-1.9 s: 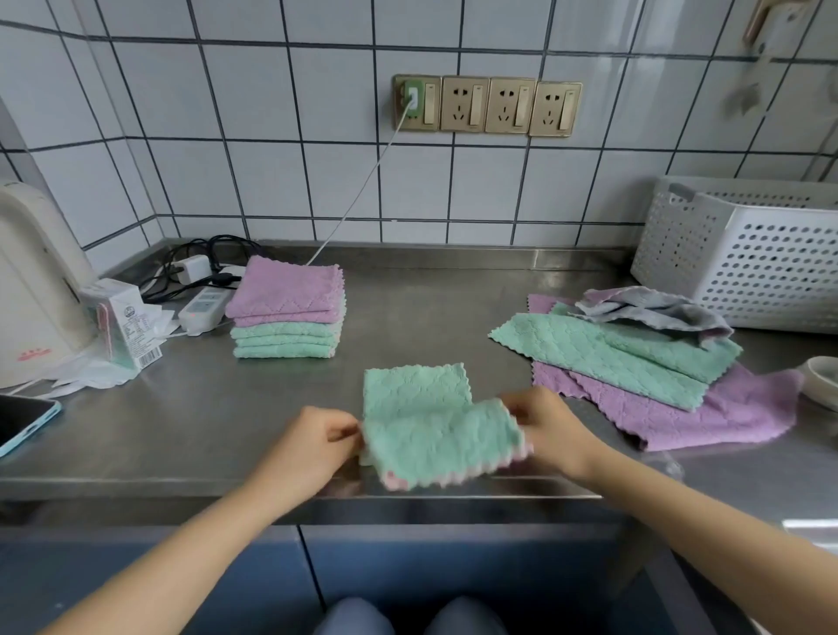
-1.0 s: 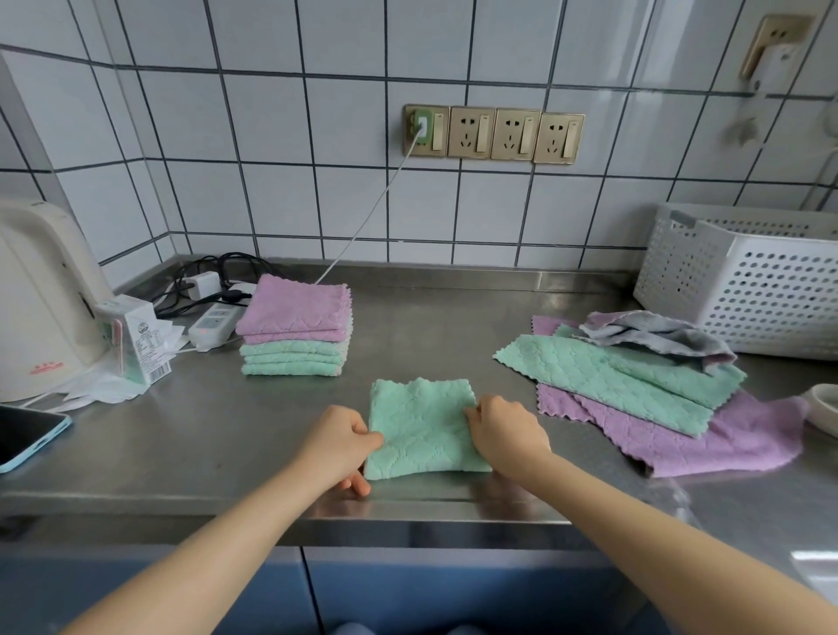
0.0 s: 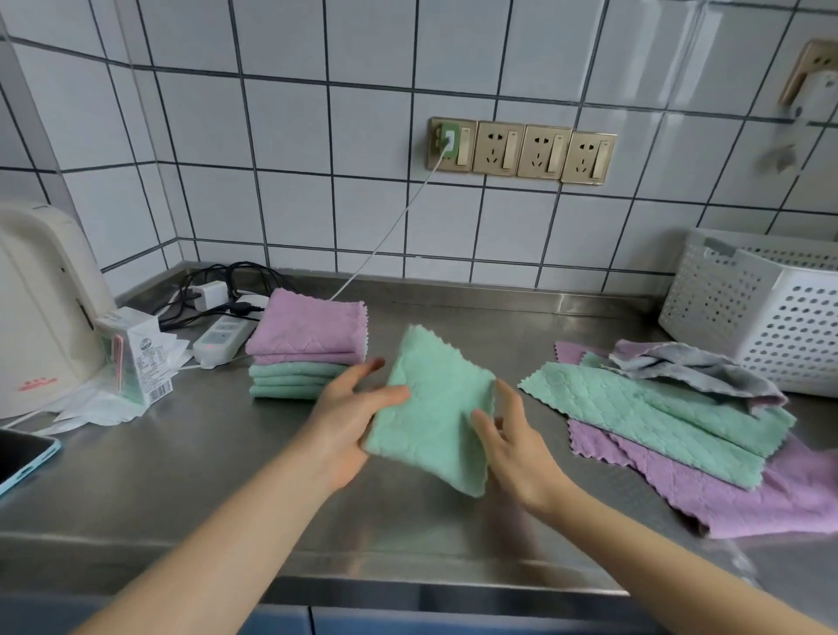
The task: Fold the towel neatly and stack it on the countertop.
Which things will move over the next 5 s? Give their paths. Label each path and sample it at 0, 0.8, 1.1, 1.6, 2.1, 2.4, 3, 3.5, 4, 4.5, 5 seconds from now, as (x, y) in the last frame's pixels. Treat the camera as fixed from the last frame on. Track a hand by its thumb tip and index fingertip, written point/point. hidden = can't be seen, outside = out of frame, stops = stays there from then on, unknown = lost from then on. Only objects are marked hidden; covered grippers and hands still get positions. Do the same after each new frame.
green and pink towel: (432, 410) (308, 318) (305, 320) (311, 316) stops
purple and grey towel: (697, 371) (697, 371) (697, 371) (697, 371) (657, 365) (659, 368) (603, 345) (527, 342) (460, 317) (447, 438) (449, 469)
left hand: (409, 395)/(391, 364) (275, 313)/(261, 286) (271, 317)/(279, 303) (299, 317)/(309, 299) (536, 383)/(546, 377) (655, 383)/(654, 364) (580, 318)/(609, 307) (513, 239)/(511, 226) (397, 230)/(400, 240) (329, 499)/(376, 469) (352, 512)/(356, 514)
right hand: (471, 409)/(486, 376) (349, 311)/(360, 285) (345, 312)/(347, 309) (461, 406)/(453, 383) (713, 399)/(707, 380) (757, 398)/(750, 390) (720, 360)/(715, 343) (723, 251)/(706, 242) (629, 261)/(615, 264) (596, 511)/(559, 475) (625, 537)/(629, 545)

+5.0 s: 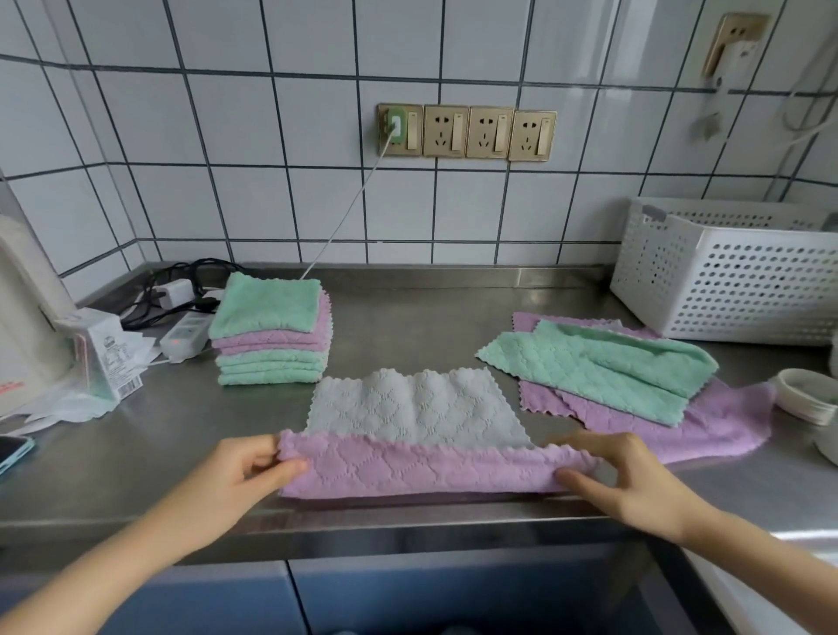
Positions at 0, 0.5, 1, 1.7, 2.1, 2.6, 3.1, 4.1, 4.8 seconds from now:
purple and grey towel: (419, 439) (408, 437) (407, 430) (398, 418) (402, 426) (433, 449) (417, 485) (408, 420) (404, 422)
left hand: (308, 469)/(315, 474) (307, 413)/(298, 430) (297, 401)/(285, 419) (425, 475)/(419, 421) (362, 498)/(362, 437) (421, 518)/(455, 480) (344, 502)/(395, 470) (358, 415)/(354, 441) (354, 412)/(344, 400)
right hand: (555, 472)/(560, 479) (495, 389)/(512, 401) (494, 382)/(509, 401) (462, 444)/(447, 433) (514, 463)/(496, 446) (474, 515)/(470, 524) (531, 481)/(479, 465) (439, 404)/(452, 421) (449, 382)/(453, 390)

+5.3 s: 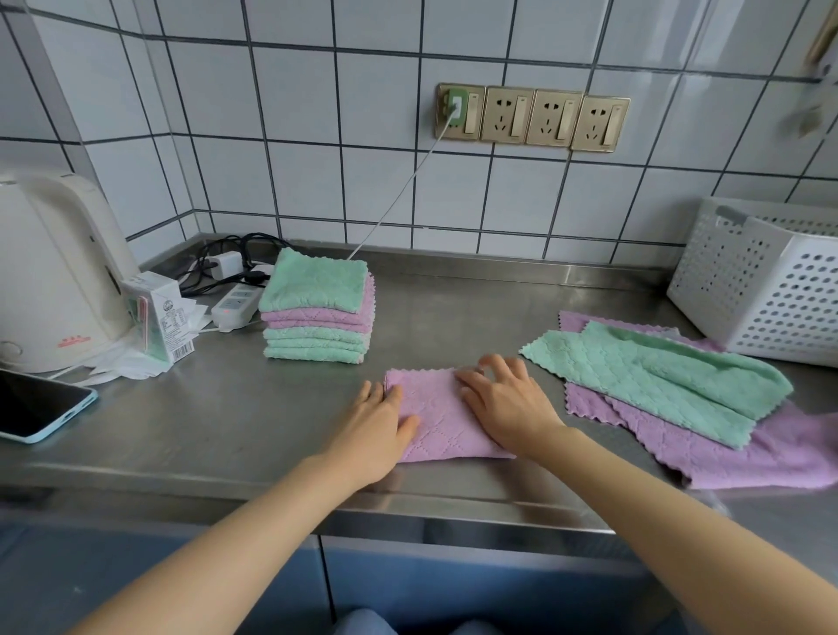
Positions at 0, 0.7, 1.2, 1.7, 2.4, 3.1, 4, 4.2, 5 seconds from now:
purple and grey towel: (439, 415) (405, 342) (310, 262) (317, 276) stops
green and pink towel: (664, 380) (664, 380) (664, 380) (664, 380) (664, 380) (641, 370) (531, 348) (494, 349) (462, 444)
left hand: (414, 412)/(395, 380) (373, 320)/(364, 300) (275, 247)/(272, 234) (283, 265)/(279, 254) (386, 286)/(390, 268) (615, 410)/(614, 377) (449, 265)/(445, 265) (415, 205)/(411, 214) (437, 400)/(444, 349)
right hand: (465, 386)/(461, 370) (445, 334)/(455, 321) (354, 257)/(354, 237) (359, 272)/(359, 256) (505, 355)/(496, 333) (694, 403)/(690, 407) (687, 292)/(677, 282) (676, 228)/(659, 259) (538, 392)/(526, 365)

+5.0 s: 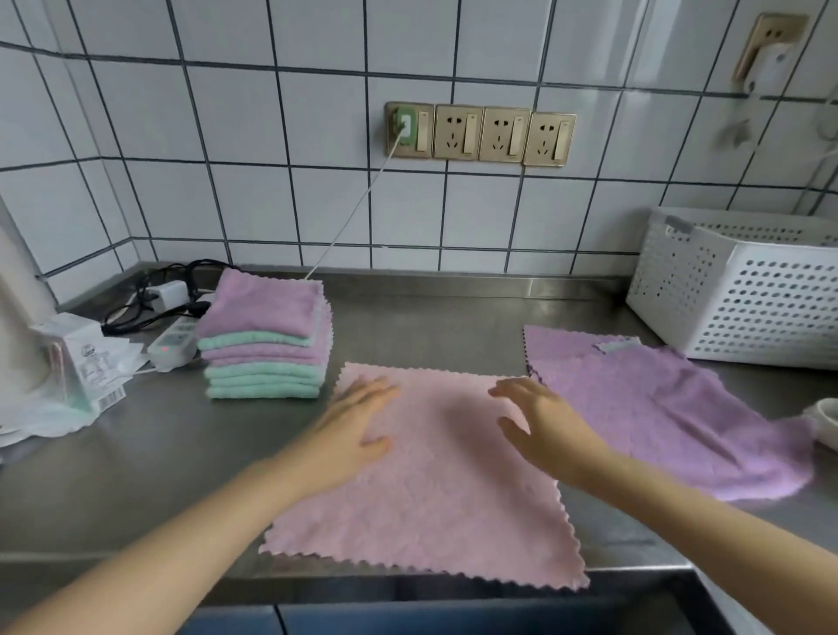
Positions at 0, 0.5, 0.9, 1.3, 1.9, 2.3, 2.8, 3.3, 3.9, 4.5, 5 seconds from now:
green and pink towel: (432, 474) (417, 460) (413, 462) (421, 496) (423, 467) (421, 462) (420, 459) (418, 462) (421, 491) (372, 471) (368, 453)
left hand: (397, 436)/(402, 379) (406, 603)/(413, 484) (338, 593)/(372, 519) (287, 567)/(280, 581) (324, 427)/(291, 444) (321, 418)/(303, 432) (439, 559)/(438, 505) (360, 554)/(338, 506) (409, 569)/(457, 532) (323, 518)/(320, 527) (307, 449)/(293, 464)
right hand: (503, 419)/(489, 389) (498, 596)/(484, 520) (546, 573)/(506, 536) (588, 566)/(594, 589) (520, 428)/(534, 449) (517, 418)/(536, 443) (480, 542)/(462, 515) (558, 544)/(529, 522) (566, 498)/(528, 470) (450, 518)/(438, 529) (433, 438)/(426, 434)

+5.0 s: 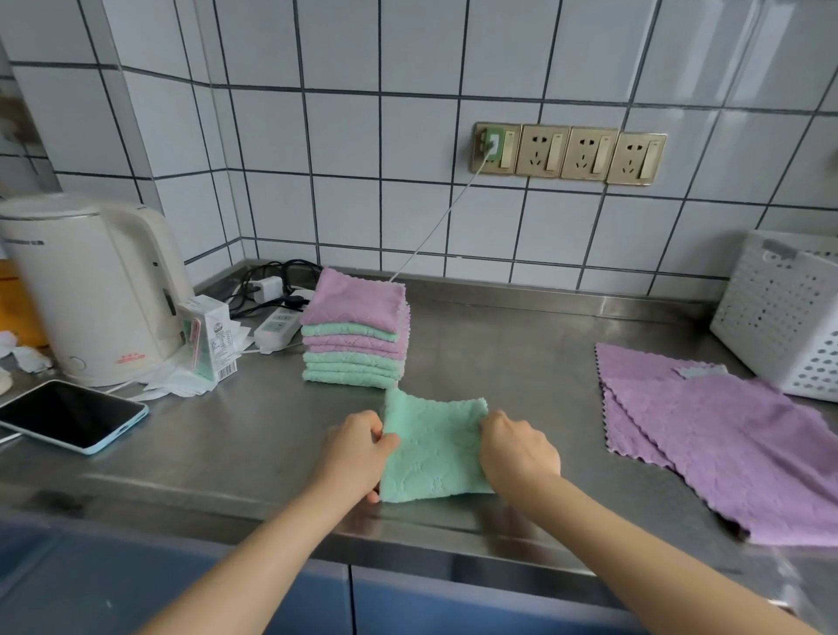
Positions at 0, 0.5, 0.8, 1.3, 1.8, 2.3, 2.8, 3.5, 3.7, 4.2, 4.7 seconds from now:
green and pink towel: (436, 448) (435, 449) (436, 450) (436, 407) (361, 265) (355, 289) stops
purple and grey towel: (733, 452) (733, 452) (733, 452) (733, 452) (733, 452) (733, 452) (733, 452) (733, 452) (785, 450) (796, 440) (830, 355)
left hand: (392, 432)/(379, 444) (383, 464)/(395, 438) (397, 439)/(399, 407) (397, 392)/(388, 332) (319, 256)/(319, 227) (324, 286)/(318, 263) (318, 283)/(319, 269) (589, 431)/(596, 425) (663, 461)/(671, 447) (690, 392)/(689, 414) (671, 256)/(686, 256)
right hand: (508, 437)/(499, 433) (502, 429)/(490, 410) (485, 423)/(477, 408) (480, 413)/(486, 376) (413, 261)/(416, 231) (397, 280)/(392, 269) (411, 312)/(412, 299) (701, 492)/(695, 472) (731, 549)/(755, 540) outside outside

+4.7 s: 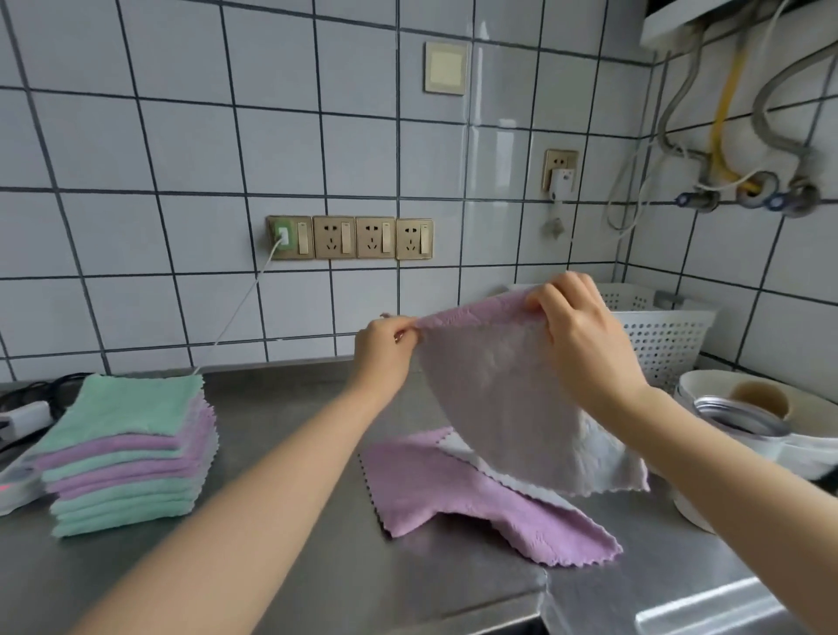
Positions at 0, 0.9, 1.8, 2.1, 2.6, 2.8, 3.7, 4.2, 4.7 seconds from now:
purple and grey towel: (517, 393) (325, 437) (355, 588) (353, 593) (344, 576) (343, 576) (341, 598) (340, 563) (343, 553)
left hand: (411, 330)/(424, 328) (153, 354)/(149, 355) (232, 477)/(244, 478) (198, 510)/(244, 464) outside/(245, 597) outside outside (174, 584)/(137, 608) (180, 573)/(151, 604)
right hand: (552, 324)/(541, 314) (439, 307)/(410, 317) (424, 459)/(414, 457) (420, 448)/(407, 434) (390, 608)/(369, 603) (452, 626)/(396, 609) outside (404, 515)/(419, 547) (406, 516)/(416, 540)

